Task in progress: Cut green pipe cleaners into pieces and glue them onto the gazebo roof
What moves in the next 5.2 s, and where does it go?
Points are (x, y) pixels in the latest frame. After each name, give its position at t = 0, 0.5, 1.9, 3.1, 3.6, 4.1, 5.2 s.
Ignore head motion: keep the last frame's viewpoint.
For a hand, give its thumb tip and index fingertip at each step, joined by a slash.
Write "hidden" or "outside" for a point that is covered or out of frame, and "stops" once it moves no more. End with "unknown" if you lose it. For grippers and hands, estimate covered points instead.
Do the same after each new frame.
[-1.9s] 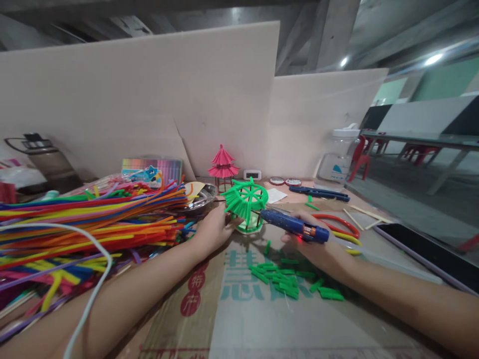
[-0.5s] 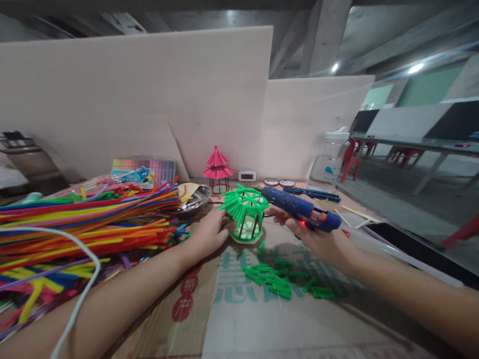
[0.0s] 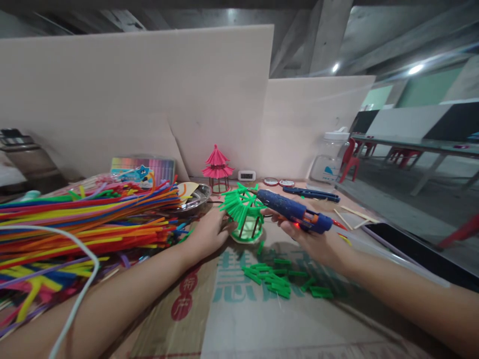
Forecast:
blue hot glue gun: (294, 210) (301, 208) (301, 205) (302, 199) (303, 194) hidden (281, 186)
left hand: (233, 224)/(234, 219) (234, 224)/(236, 220) (230, 215)/(235, 209) (229, 216)/(232, 208) (230, 215)/(234, 207) (231, 215)/(232, 207) (235, 219)/(231, 212)
right hand: (279, 221)/(271, 214) (283, 217)/(280, 213) (283, 217)/(290, 209) (286, 210)/(286, 198) (289, 202)/(290, 206) unknown

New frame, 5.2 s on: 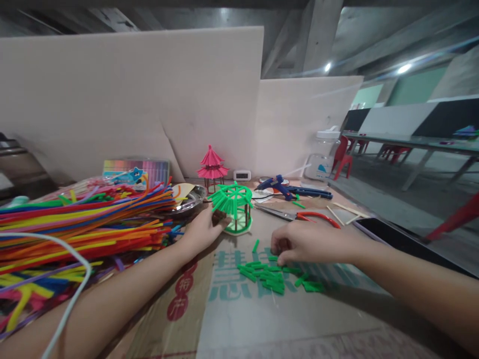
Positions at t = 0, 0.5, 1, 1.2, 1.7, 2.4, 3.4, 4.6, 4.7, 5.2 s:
short green pipe cleaner piece: (274, 258) (263, 213) (254, 213) (251, 216) (248, 216) (247, 215) stops
left hand: (230, 218)/(226, 212) (230, 221)/(230, 208) (233, 224)/(235, 211) (233, 224)/(235, 211) (233, 224)/(234, 214) (232, 226)/(234, 215) (234, 225)/(237, 213) stops
right hand: (280, 261)/(278, 258) (264, 220)/(266, 220) (254, 218)/(260, 228) (255, 222)/(259, 231) (252, 222)/(255, 232) (251, 222)/(256, 236) (251, 227)/(246, 212) (254, 227)/(247, 212) (254, 227)/(247, 212) (254, 229)/(249, 222)

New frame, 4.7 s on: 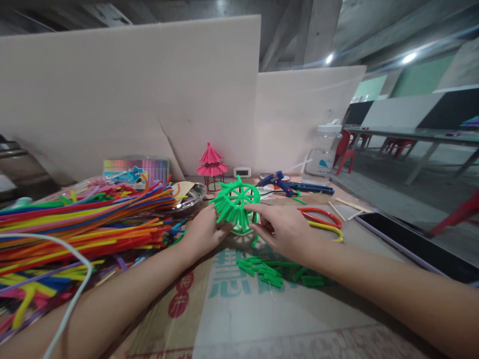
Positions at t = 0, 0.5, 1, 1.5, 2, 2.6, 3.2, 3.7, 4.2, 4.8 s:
left hand: (233, 223)/(235, 207) (234, 224)/(235, 208) (234, 224)/(235, 207) (232, 220)/(229, 213) (228, 218)/(228, 215) (229, 217)/(229, 214) (224, 220)/(229, 212) (224, 222)/(232, 217) (229, 219)/(229, 215) (229, 219)/(228, 218)
right hand: (253, 225)/(246, 210) (254, 227)/(248, 219) (254, 225)/(247, 212) (268, 198)/(271, 205) (271, 211)/(270, 213) (257, 241)/(255, 241) (260, 225)/(261, 229) (261, 226)/(259, 228) (264, 215)/(271, 221) (276, 189)/(279, 184)

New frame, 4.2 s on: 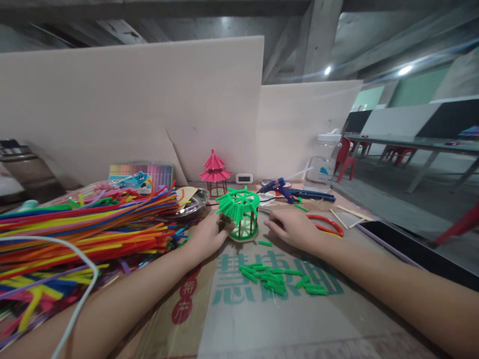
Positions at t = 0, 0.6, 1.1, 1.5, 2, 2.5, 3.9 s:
green pipe cleaner gazebo: (240, 212) (240, 212) (239, 212) (237, 206) stops
blue hot glue gun: (276, 187) (276, 186) (287, 178) (296, 219) (290, 227) stops
left hand: (233, 224)/(233, 220) (233, 224)/(231, 224) (232, 224)/(231, 222) (229, 221)/(229, 207) stops
right hand: (267, 221)/(274, 227) (279, 195)/(282, 190) (280, 189)/(280, 192) (285, 224)/(284, 225) (280, 235)/(285, 234) (279, 234)/(282, 228) (280, 234)/(280, 226)

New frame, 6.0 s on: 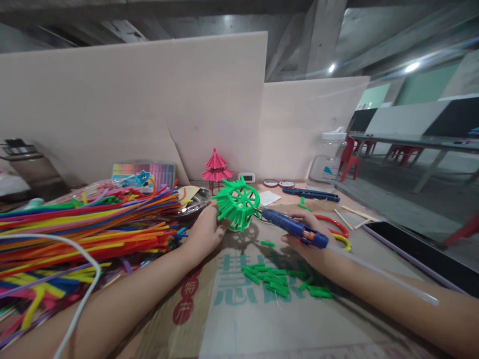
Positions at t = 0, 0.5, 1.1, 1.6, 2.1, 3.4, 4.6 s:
blue hot glue gun: (293, 227) (293, 227) (291, 228) (289, 227) (304, 214) (279, 188) (279, 188)
short green pipe cleaner piece: (267, 243) (267, 243) (267, 243) (267, 243) (267, 243) (267, 243) (268, 207)
right hand: (283, 234)/(285, 220) (283, 235)/(284, 221) (281, 236)/(283, 222) (281, 236)/(281, 223) (292, 221)/(290, 223) (289, 215)/(288, 218) (269, 212)/(266, 213)

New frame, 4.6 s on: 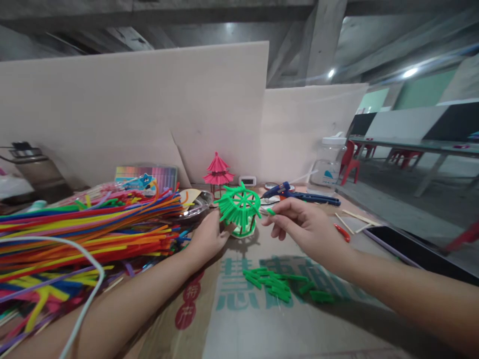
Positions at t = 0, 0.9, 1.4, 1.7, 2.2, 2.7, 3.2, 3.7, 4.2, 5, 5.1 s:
green pipe cleaner gazebo: (240, 209) (244, 210) (244, 211) (244, 211) (243, 211) (243, 212) (244, 212) stops
short green pipe cleaner piece: (270, 211) (264, 219) (263, 219) (263, 219) (260, 221) (261, 220) (262, 220) hidden hidden hidden hidden
left hand: (234, 225)/(233, 210) (233, 228)/(238, 215) (233, 230)/(239, 216) (233, 230)/(238, 216) (231, 228)/(238, 216) (232, 228)/(241, 212) (233, 229)/(242, 214) (233, 231)/(242, 220) (231, 232)/(239, 225) (235, 231)/(244, 220) (235, 231)/(243, 220)
right hand: (272, 216)/(269, 217) (267, 228)/(274, 241) (266, 229)/(277, 242) (266, 228)/(277, 240) (263, 231)/(278, 242) (265, 232)/(258, 213) (265, 233)/(260, 214) (267, 212)/(255, 210) (269, 214)/(253, 214) (289, 176)/(293, 193) (294, 172)/(302, 195)

